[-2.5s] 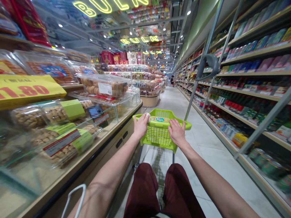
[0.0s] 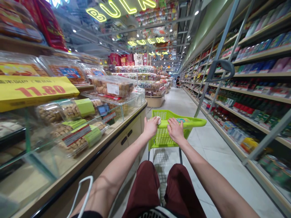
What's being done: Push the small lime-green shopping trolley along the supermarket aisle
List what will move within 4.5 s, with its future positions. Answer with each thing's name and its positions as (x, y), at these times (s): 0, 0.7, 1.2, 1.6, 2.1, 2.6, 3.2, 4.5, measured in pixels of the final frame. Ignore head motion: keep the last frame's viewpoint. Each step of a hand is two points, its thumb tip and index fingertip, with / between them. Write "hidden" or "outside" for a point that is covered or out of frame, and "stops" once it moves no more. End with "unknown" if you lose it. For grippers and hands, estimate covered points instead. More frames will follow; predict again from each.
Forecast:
small lime-green shopping trolley: (168, 131) (173, 131) (173, 132) (171, 131) (171, 131) (173, 129) (174, 129) (175, 133)
crumpled white wipe: (158, 120) (166, 122) (171, 125) (184, 128) (187, 129) (185, 127) (184, 126) (178, 129)
left hand: (156, 123)/(161, 119) (163, 125)/(168, 121) (169, 129)/(174, 125) (177, 134)/(184, 127) (179, 135)/(187, 128) (181, 133)/(187, 127) (180, 129)/(186, 125) (177, 136)/(182, 129)
right hand: (169, 125)/(167, 121) (183, 123)/(184, 120) (189, 124)/(188, 120) (194, 124)/(192, 119) (195, 129)/(193, 124) (194, 131)/(191, 125) (192, 132)/(189, 127) (196, 136)/(194, 131)

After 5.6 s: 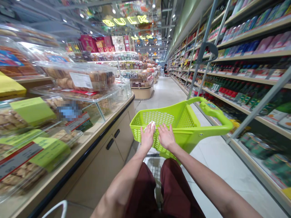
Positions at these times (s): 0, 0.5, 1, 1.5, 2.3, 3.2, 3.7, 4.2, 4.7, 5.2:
crumpled white wipe: (152, 125) (134, 123) (145, 124) (147, 125) (158, 126) (174, 127) (189, 126) (213, 124) (214, 121) (171, 123)
left hand: (149, 133)/(154, 125) (132, 130)/(135, 122) (140, 132)/(145, 124) (144, 132)/(149, 125) (155, 134)/(160, 126) (170, 136)/(175, 126) (185, 135)/(191, 126) (208, 133)/(214, 126) (207, 132)/(214, 124) (167, 130)/(172, 122)
right hand: (160, 135)/(158, 128) (158, 135)/(156, 128) (157, 134)/(156, 127) (161, 133)/(159, 126) (167, 135)/(165, 127) (183, 130)/(181, 122) (206, 128)/(203, 118) (219, 126)/(216, 117) (219, 125)/(217, 116) (213, 124)/(211, 116)

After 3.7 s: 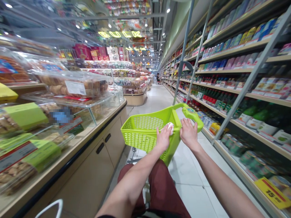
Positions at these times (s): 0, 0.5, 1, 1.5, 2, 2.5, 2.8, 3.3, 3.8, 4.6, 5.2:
crumpled white wipe: (170, 127) (187, 124) (188, 122) (157, 125) (142, 125) (133, 126) (140, 125) (136, 133) (128, 132) (124, 128) (125, 135)
left hand: (167, 135)/(172, 127) (184, 132)/(189, 126) (183, 131)/(188, 124) (154, 132)/(158, 125) (139, 132)/(143, 125) (130, 134)/(134, 126) (137, 135)/(140, 126) (137, 133)/(137, 130) (130, 137)/(130, 135) (123, 148)/(122, 143) (123, 150)/(123, 141)
right hand: (182, 128)/(181, 120) (192, 126)/(190, 119) (192, 125)/(191, 118) (188, 124)/(188, 119) (160, 128)/(159, 123) (162, 130)/(161, 125) (148, 130)/(148, 127) (138, 134)/(137, 131) (128, 143)/(128, 134) (128, 134)/(123, 131) (129, 141)/(125, 139)

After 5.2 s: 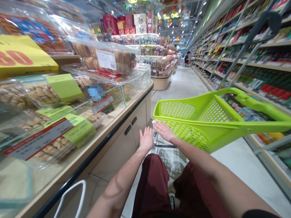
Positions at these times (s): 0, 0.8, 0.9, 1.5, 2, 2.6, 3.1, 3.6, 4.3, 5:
crumpled white wipe: (154, 122) (164, 119) (165, 125) (173, 124) (182, 122) (188, 126) (199, 123) (209, 127) (229, 126) (244, 129)
left hand: (152, 139)/(152, 128) (159, 140)/(160, 128) (160, 141)/(161, 130) unknown
right hand: (158, 130)/(154, 127) (167, 128)/(162, 123) (168, 132)/(163, 128) (176, 133)/(170, 128) (186, 133)/(179, 127) (193, 137)/(186, 129) (203, 136)/(197, 128) (213, 140)/(207, 131) (233, 139)/(229, 129) (248, 143)/(244, 132)

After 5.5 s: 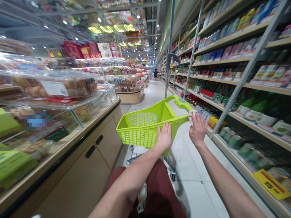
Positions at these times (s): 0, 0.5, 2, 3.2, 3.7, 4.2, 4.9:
crumpled white wipe: (192, 114) (173, 133) (158, 121) (134, 123) (133, 136) (125, 134) (123, 137)
left hand: (169, 137)/(169, 125) (167, 142)/(169, 130) (148, 139)/(149, 128) (129, 140)/(129, 131) (128, 144)/(127, 134) (121, 145)/(121, 135) (118, 148)/(118, 138)
right hand: (191, 126)/(190, 117) (178, 140)/(172, 134) (161, 130)/(156, 124) (139, 132)/(133, 128) (137, 141)/(131, 139) (130, 140)/(124, 139) (126, 142)/(122, 141)

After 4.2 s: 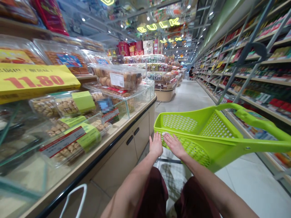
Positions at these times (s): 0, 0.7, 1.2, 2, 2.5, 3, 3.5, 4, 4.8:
small lime-green shopping trolley: (202, 136) (201, 136) (201, 138) (202, 136) (203, 136) (202, 135) (199, 132) stops
crumpled white wipe: (165, 135) (161, 137) (160, 139) (192, 132) (229, 133) (221, 132) (196, 127) (185, 128) (177, 128)
left hand: (160, 145)/(160, 134) (156, 147)/(156, 136) (156, 145)/(155, 134) (171, 142)/(172, 131) (173, 143)/(174, 131) (172, 141)/(174, 131) (169, 141)/(170, 130) (167, 143)/(167, 131) (161, 143)/(159, 131)
right hand: (169, 143)/(163, 140) (164, 144)/(159, 141) (162, 144)/(157, 141) (197, 139)/(191, 132) (234, 140)/(227, 132) (218, 140)/(216, 131) (198, 136)/(194, 128) (188, 136)/(184, 129) (182, 136)/(176, 130)

